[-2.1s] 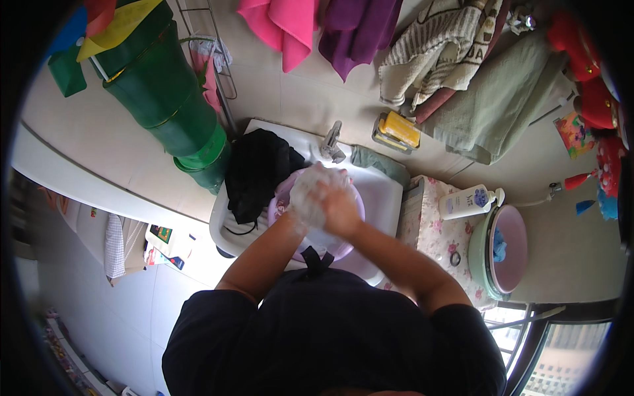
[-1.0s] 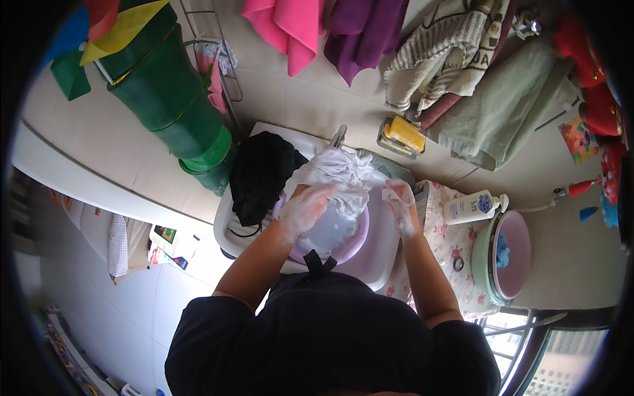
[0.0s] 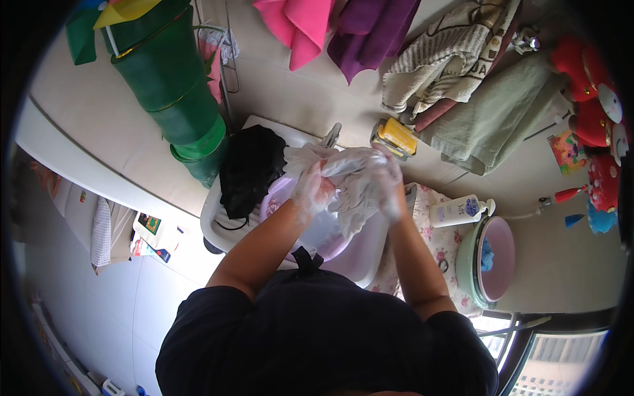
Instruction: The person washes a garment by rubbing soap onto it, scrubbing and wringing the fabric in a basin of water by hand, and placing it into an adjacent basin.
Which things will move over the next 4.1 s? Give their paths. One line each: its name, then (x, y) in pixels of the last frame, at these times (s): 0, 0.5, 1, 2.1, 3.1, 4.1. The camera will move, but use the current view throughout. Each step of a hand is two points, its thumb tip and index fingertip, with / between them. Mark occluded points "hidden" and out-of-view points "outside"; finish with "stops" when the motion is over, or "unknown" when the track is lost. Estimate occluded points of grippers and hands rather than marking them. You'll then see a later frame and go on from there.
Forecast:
white T-shirt: (349, 178) (330, 180) (338, 175) (396, 133) (408, 165) (369, 187)
left hand: (325, 155)/(339, 153) (329, 159)/(340, 158) (307, 156)/(324, 160) (360, 108)/(358, 91) (354, 163)/(360, 144) (351, 152)/(355, 152)
right hand: (369, 172)/(362, 157) (330, 168)/(341, 154) (359, 153)/(359, 152) (455, 133)/(456, 115) (487, 115)/(478, 94) (411, 184)/(410, 182)

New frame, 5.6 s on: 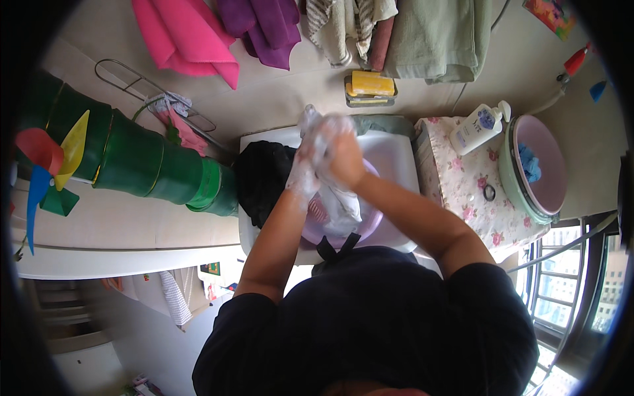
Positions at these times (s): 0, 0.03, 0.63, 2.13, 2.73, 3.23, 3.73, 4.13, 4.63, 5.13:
white T-shirt: (327, 168) (319, 169) (345, 141) (306, 176) (326, 157) (329, 174) (335, 173) (324, 188) (327, 170) (332, 157)
left hand: (317, 145)/(325, 126) (321, 148)/(327, 130) (329, 170)/(337, 164) (302, 153)/(318, 139) (297, 160)/(319, 149) (345, 221)/(344, 191) (303, 168)/(326, 156) (303, 168)/(323, 157) (305, 161)/(320, 157) (303, 164)/(311, 163)
right hand: (317, 143)/(317, 131) (319, 145)/(320, 135) (386, 87)/(354, 95) (307, 149)/(314, 138) (356, 119)/(357, 117) (360, 136)/(347, 133) (367, 149)/(345, 142) (318, 195)/(317, 171) (315, 159)/(319, 145) (342, 125)/(346, 125)

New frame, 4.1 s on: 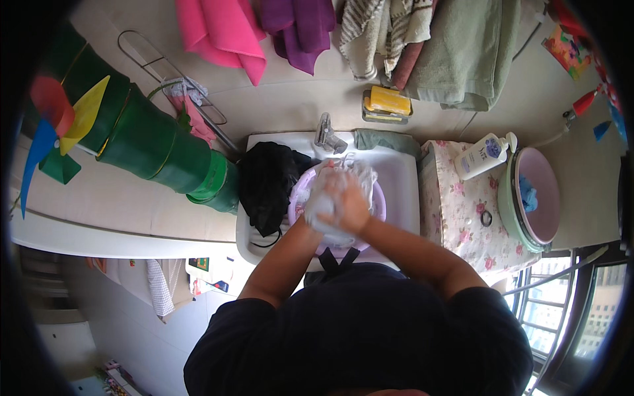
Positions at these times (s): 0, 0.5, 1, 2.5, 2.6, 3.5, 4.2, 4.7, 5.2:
white T-shirt: (332, 196) (336, 179) (342, 168) (345, 174) (346, 171) (335, 181) (342, 195) (334, 193) (330, 197)
yellow soap bar: (390, 100) (390, 100) (390, 100) (390, 100) (390, 100) (381, 98) (331, 138) (357, 154) (311, 175)
left hand: (314, 175)/(334, 166) (315, 168)/(330, 166) (312, 171)/(319, 171) (301, 158)/(326, 155) (302, 157)/(328, 155) (308, 164)/(327, 158) (310, 162)/(330, 150) (306, 168)/(321, 157) (298, 163)/(316, 155)
right hand: (325, 202)/(327, 179) (326, 167)/(331, 154) (357, 138)/(360, 138) (396, 138)/(384, 132) (392, 137)/(381, 133) (390, 111)/(381, 88) (321, 155)/(329, 137) (363, 138)/(355, 138) (311, 186)/(310, 156)

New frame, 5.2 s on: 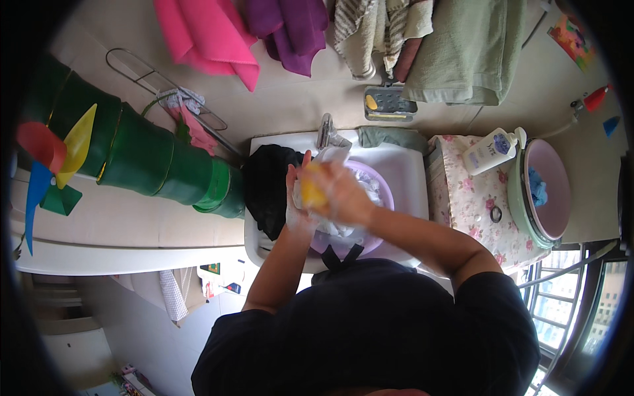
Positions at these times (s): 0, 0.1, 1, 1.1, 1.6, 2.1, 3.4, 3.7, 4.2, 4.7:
white T-shirt: (335, 203) (337, 208) (328, 214) (328, 208) (323, 209) (342, 212) (356, 204) (351, 202) (349, 186) (353, 199)
yellow soap bar: (313, 185) (314, 178) (316, 189) (331, 170) (395, 100) stops
left hand: (300, 170)/(318, 160) (302, 168)/(325, 154) (298, 188)/(320, 173) (307, 176)/(329, 169) (295, 190)/(311, 181) (324, 175)/(347, 175) (331, 165)/(342, 160) (333, 156)/(348, 154) (330, 165)/(331, 170) (333, 159)/(342, 162)
right hand: (314, 195)/(311, 163) (310, 197)/(307, 162) (312, 196)/(321, 168) (320, 176)/(332, 155) (407, 100)/(398, 97) (340, 202)/(348, 174) (332, 164)/(335, 155) (324, 171)/(326, 157) (362, 149)/(341, 152) (327, 145)/(336, 144)

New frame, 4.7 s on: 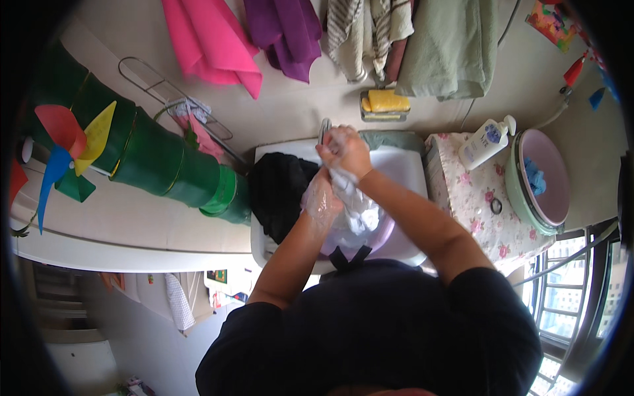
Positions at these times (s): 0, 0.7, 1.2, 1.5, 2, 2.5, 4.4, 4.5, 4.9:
white T-shirt: (352, 196) (352, 198) (352, 164) (352, 188) (328, 197) (353, 190) (320, 182) (347, 178) (339, 175)
left hand: (332, 162)/(340, 163) (347, 184)/(342, 167) (316, 172)/(324, 154) (335, 160)/(350, 159) (316, 163)/(330, 161) (337, 166)/(341, 159) (319, 162)/(311, 162) (334, 167)/(337, 158) (330, 178)/(319, 160)
right hand: (324, 146)/(332, 145) (348, 136)/(358, 144) (385, 131)/(385, 115) (337, 146)/(343, 139) (319, 198)/(317, 186) (356, 128)/(359, 144) (323, 183)/(325, 165) (337, 151)/(345, 144) (360, 165)/(330, 181)

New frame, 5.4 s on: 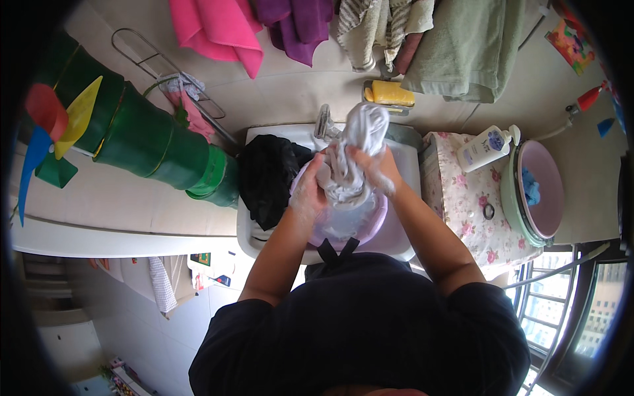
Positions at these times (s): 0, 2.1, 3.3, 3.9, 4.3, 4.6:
white T-shirt: (351, 156) (344, 184) (326, 177) (336, 158) (344, 162) (350, 164)
left hand: (318, 155)/(339, 148) (320, 157)/(338, 154) (322, 160)/(332, 150) (328, 157)/(335, 148) (329, 144)/(326, 134) (318, 140)/(316, 143)
right hand: (352, 150)/(353, 146) (334, 141)/(335, 140) (321, 173)/(325, 154) (333, 139)/(341, 145) (361, 125)/(359, 112) (380, 154)/(378, 136)

